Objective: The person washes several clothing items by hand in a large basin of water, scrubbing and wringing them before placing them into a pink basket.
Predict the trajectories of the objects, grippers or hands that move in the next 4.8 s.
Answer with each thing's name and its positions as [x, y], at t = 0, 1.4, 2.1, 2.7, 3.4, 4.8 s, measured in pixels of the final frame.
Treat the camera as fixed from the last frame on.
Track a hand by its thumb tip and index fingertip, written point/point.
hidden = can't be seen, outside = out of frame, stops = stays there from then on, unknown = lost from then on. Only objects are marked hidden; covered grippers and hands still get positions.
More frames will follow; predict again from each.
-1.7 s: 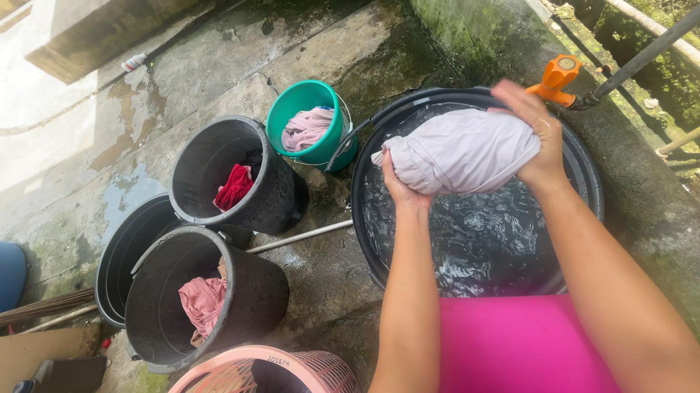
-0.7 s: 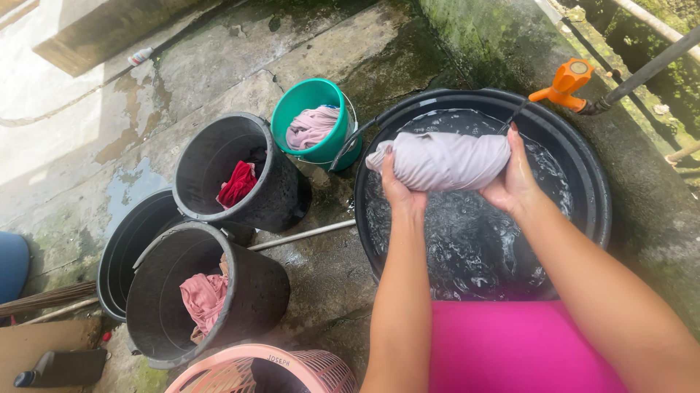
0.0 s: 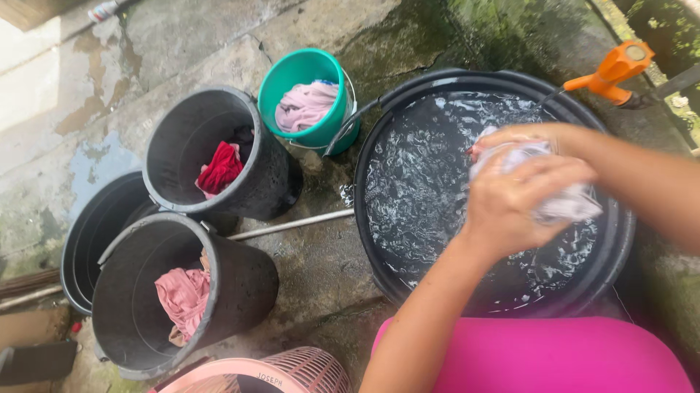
pale lilac-white garment: [536, 180] [520, 154] [367, 147] [294, 77] stops
dark patterned shorts with blue waistband: hidden outside outside outside outside [252, 334]
left hand: [582, 211]/[584, 180] [555, 211]/[571, 180] [327, 173]/[327, 176] [308, 185]/[313, 169] outside [197, 315]/[136, 321]
right hand: [477, 146]/[472, 160] [466, 119]/[462, 135] [396, 130]/[382, 131] [340, 118]/[342, 123] [191, 331]/[180, 324] unknown

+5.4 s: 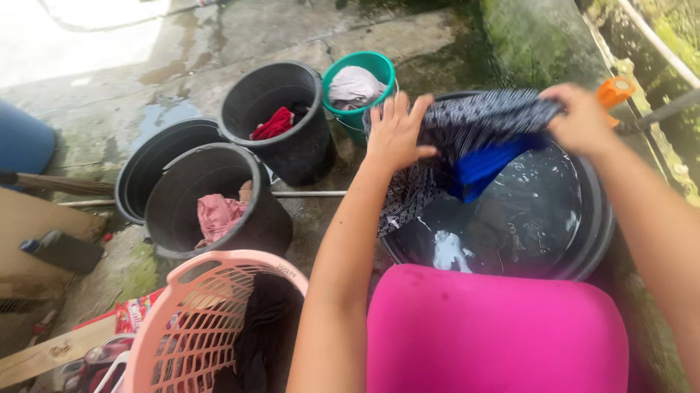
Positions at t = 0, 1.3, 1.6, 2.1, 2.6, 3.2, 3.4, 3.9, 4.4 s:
dark patterned shorts with blue waistband: [465, 142] [477, 216] [465, 218] [471, 226] [458, 222] [470, 222] [464, 215] [464, 215] [457, 213]
left hand: [431, 155]/[427, 104] [457, 180]/[450, 183] [437, 182]/[431, 174] [463, 172]/[465, 176] [486, 178]/[490, 154] [434, 204]/[423, 201] [433, 175]/[419, 164] [455, 175]/[462, 187] [471, 167]/[457, 154]
right hand: [550, 124]/[543, 101] [517, 197]/[525, 197] [489, 205]/[501, 192] [443, 183]/[457, 180] [482, 195]/[494, 171] [503, 204]/[515, 171] [523, 188]/[543, 182] [466, 188]/[475, 186] [479, 199]/[487, 168]

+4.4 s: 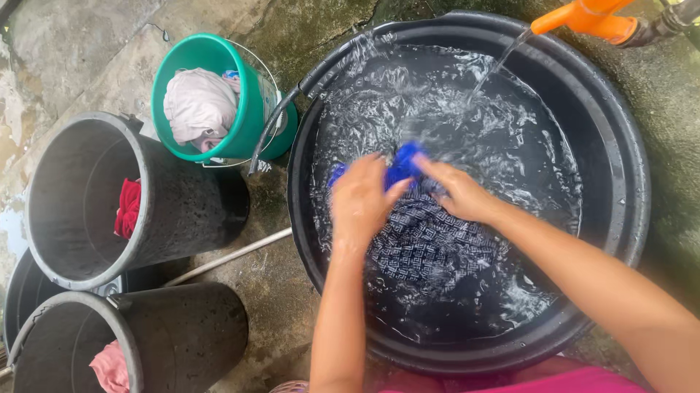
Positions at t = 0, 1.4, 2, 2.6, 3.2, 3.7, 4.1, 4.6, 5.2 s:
dark patterned shorts with blue waistband: [421, 227] [435, 232] [433, 252] [425, 256] [430, 239] [431, 229] [432, 229] [450, 251] [444, 223]
left hand: [405, 183]/[380, 168] [376, 189]/[371, 181] [401, 177]/[409, 179] [434, 182]/[432, 173] [364, 174]/[355, 176] [380, 188]/[385, 185] [411, 210]/[397, 189] [400, 188]/[412, 183] [383, 188]/[369, 173]
right hand: [439, 193]/[429, 151] [474, 127]/[491, 114] [401, 184]/[409, 174] [426, 217]/[436, 181] [441, 203]/[448, 175] [435, 157]/[444, 152] [448, 178]/[457, 158] [387, 203]/[401, 207] [493, 153]/[503, 149]

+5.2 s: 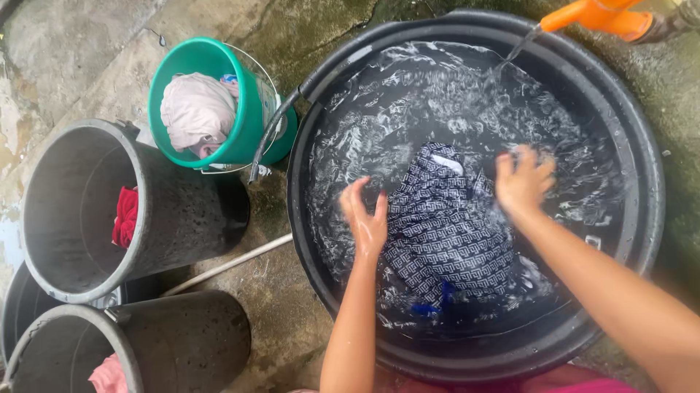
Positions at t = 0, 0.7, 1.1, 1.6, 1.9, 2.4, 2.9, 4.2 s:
dark patterned shorts with blue waistband: [446, 229] [442, 225] [447, 248] [421, 225] [419, 234] [433, 245] [431, 228] [437, 216]
left hand: [384, 196]/[370, 180] [372, 203]/[373, 201] [384, 187]/[399, 185] [369, 193]/[362, 186] [421, 190]/[412, 178] [395, 179]/[402, 175] [371, 187]/[359, 176] [401, 192]/[386, 170]
right hand: [493, 159]/[504, 155] [456, 143]/[467, 131] [369, 248]/[389, 240] [444, 199]/[467, 160] [472, 226]/[461, 178] [384, 239]/[394, 237] [466, 171]/[490, 143] [453, 156]/[481, 128]

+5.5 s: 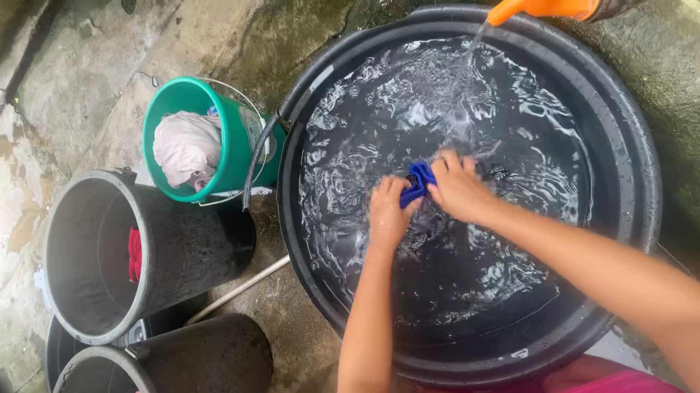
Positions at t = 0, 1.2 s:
left hand: [419, 203]/[409, 187] [432, 203]/[420, 153]
right hand: [433, 189]/[437, 166] [406, 165]/[416, 66]

